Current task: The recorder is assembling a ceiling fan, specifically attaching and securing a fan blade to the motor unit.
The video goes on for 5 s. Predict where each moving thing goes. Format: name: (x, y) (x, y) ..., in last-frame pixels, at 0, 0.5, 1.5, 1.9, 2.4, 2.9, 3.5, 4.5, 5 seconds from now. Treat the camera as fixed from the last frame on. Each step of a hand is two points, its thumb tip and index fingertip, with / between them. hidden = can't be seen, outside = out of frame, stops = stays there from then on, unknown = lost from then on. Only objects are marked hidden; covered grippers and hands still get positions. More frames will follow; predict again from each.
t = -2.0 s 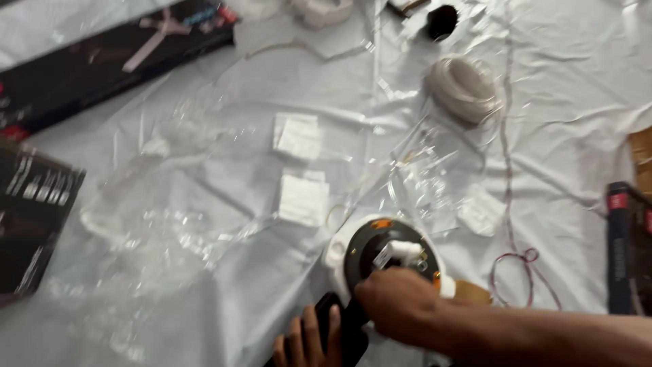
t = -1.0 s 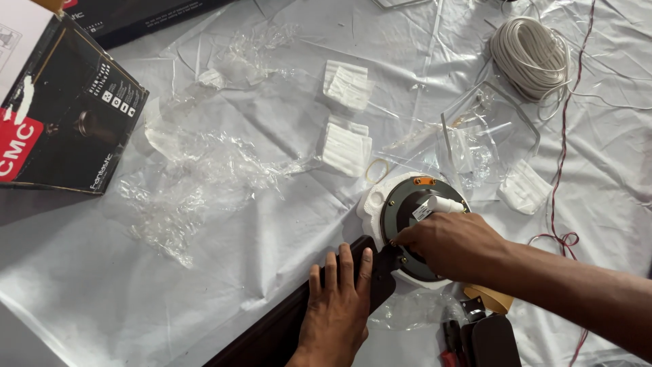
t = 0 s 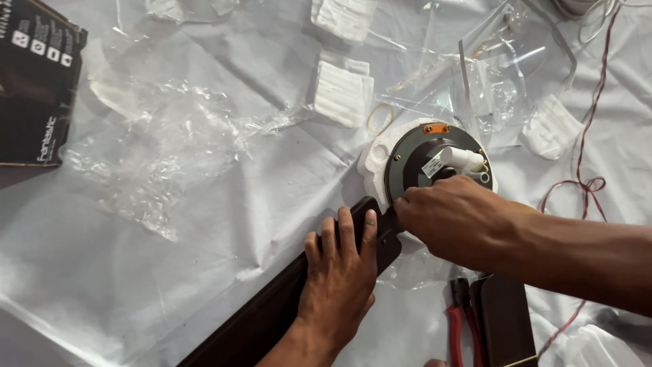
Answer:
round black fan motor: (439, 175) (439, 175) (448, 217) (439, 213) (440, 206) (435, 203) (423, 200) stops
long dark fan blade: (267, 318) (266, 316) (203, 176) (315, 28) outside outside (395, 54) stops
yellow-handled screwdriver: hidden hidden hidden hidden hidden (389, 329) (449, 265) hidden hidden
left hand: (364, 284)/(368, 211) (364, 283)/(372, 213) (300, 226)/(376, 178) (356, 129)/(413, 135) (374, 133)/(373, 84) (396, 171)/(389, 129) (407, 260)/(407, 246) (404, 257)/(401, 247) (405, 258)/(406, 249)
right hand: (431, 226)/(423, 216) (419, 206)/(408, 206) (482, 288)/(490, 272) (467, 274)/(492, 247) (415, 318)/(420, 306) (414, 343)/(416, 336) (457, 274)/(463, 254) (435, 271)/(421, 272) (446, 237)/(447, 269)

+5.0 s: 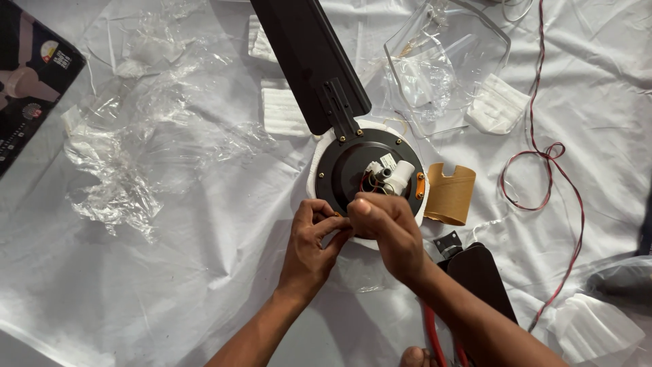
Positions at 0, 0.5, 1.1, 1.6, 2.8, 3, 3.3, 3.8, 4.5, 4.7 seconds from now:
yellow-handled screwdriver: hidden hidden hidden (351, 218) (352, 221) (352, 224) (357, 221) (360, 221) (338, 213) (327, 217)
left hand: (352, 232)/(353, 224) (349, 233)/(345, 224) (345, 226)/(346, 223) (348, 232)/(345, 206) (346, 231)/(344, 218) (344, 230)/(346, 218) (344, 230)/(342, 211) (332, 220)/(331, 205) (328, 215)/(332, 204) (325, 214)/(327, 200)
right hand: (365, 200)/(379, 230) (353, 230)/(352, 248) (349, 224)/(354, 242) (349, 220)/(355, 219) (345, 240)/(329, 199) (361, 227)/(345, 176) (352, 233)/(339, 191) (364, 226)/(345, 199) (342, 216)/(327, 196) (329, 225)/(312, 201)

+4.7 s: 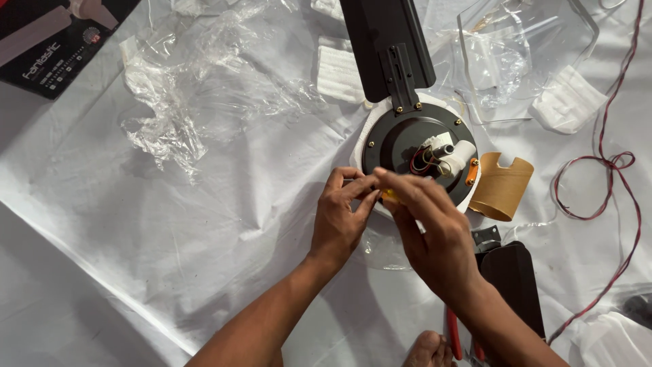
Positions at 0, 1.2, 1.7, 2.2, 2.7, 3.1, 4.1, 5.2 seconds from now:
left hand: (378, 191)/(382, 178) (384, 194)/(395, 182) (370, 197)/(386, 181) (377, 197)/(382, 189) (376, 202)/(385, 189) (378, 200)/(383, 188) (386, 206)/(400, 187) (400, 206)/(400, 194)
right hand: (389, 202)/(378, 174) (417, 201)/(401, 183) (384, 208)/(417, 193) (399, 204)/(402, 191) (407, 201)/(404, 180) (407, 223)/(375, 215) (413, 225)/(401, 211) (434, 205)/(447, 199)

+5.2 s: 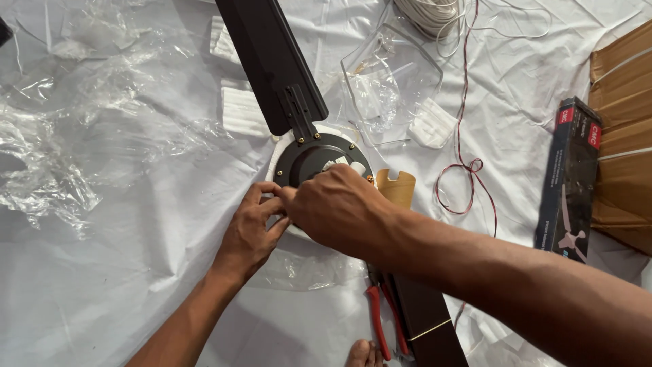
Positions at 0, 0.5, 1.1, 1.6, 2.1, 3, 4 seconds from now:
long dark fan blade: (428, 326) (428, 326) (428, 326) (428, 326) (428, 326) (428, 326) (409, 312)
yellow-handled screwdriver: hidden hidden (279, 207) hidden hidden (341, 322) hidden
left hand: (291, 221)/(290, 210) (286, 217)/(286, 203) (283, 216)/(288, 203) (284, 215)/(286, 199) (283, 217)/(287, 206) (301, 282)/(298, 277) (384, 317)/(385, 307)
right hand: (314, 215)/(325, 207) (306, 215)/(294, 199) (296, 227)/(278, 220) (304, 224)/(275, 222) (296, 223)/(266, 204) (339, 332)/(350, 298) (399, 354)/(430, 292)

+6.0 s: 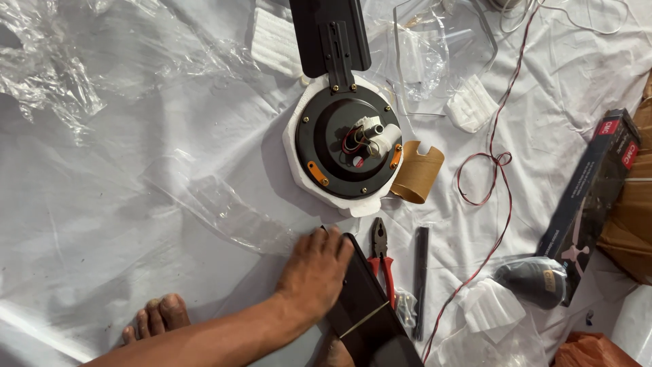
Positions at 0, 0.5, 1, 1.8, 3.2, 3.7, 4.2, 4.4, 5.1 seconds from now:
long dark fan blade: (369, 321) (413, 313) (323, 296) (183, 263) (68, 198) (85, 191) (79, 186) (78, 183) (78, 181)
long dark fan blade: (357, 326) (374, 320) (373, 316) (373, 310) stops
small brass screw: hidden hidden hidden hidden (335, 162) (320, 151) (318, 147) (314, 148) (311, 152)
left hand: (339, 281)/(344, 250) (351, 289)/(373, 272) (130, 247)/(147, 248) (169, 279)/(173, 215) (161, 237)/(194, 139) (165, 234)/(196, 142) (162, 231)/(194, 141) stops

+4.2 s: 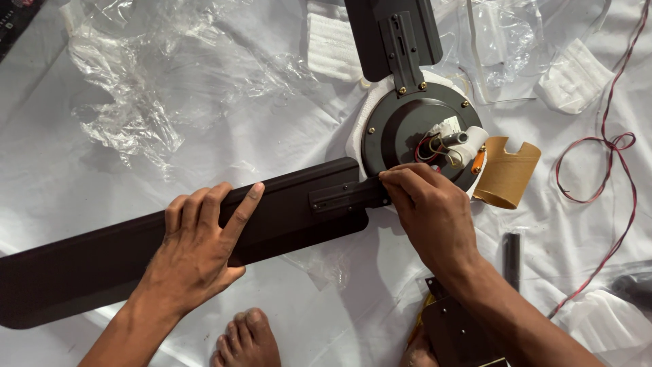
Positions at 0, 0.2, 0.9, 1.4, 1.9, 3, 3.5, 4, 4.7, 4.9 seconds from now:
long dark fan blade: (175, 247) (174, 243) (174, 242) (191, 241) (191, 240) (195, 233) (192, 233) (180, 234) (182, 227) (188, 233)
left hand: (244, 271)/(261, 189) (242, 267)/(262, 188) (243, 267)/(263, 186) (239, 265)/(261, 191) (240, 269)/(259, 192) (240, 265)/(259, 189) (239, 266)/(260, 185) (237, 262)/(263, 182) stops
right hand: (387, 184)/(385, 173) (384, 188)/(379, 176) (375, 178)/(394, 182) (382, 184)/(392, 185) (388, 190)/(393, 185) (394, 191)/(396, 192) (382, 185)/(399, 189) (386, 188)/(393, 185) (374, 174)/(395, 185) (398, 202)/(420, 212)

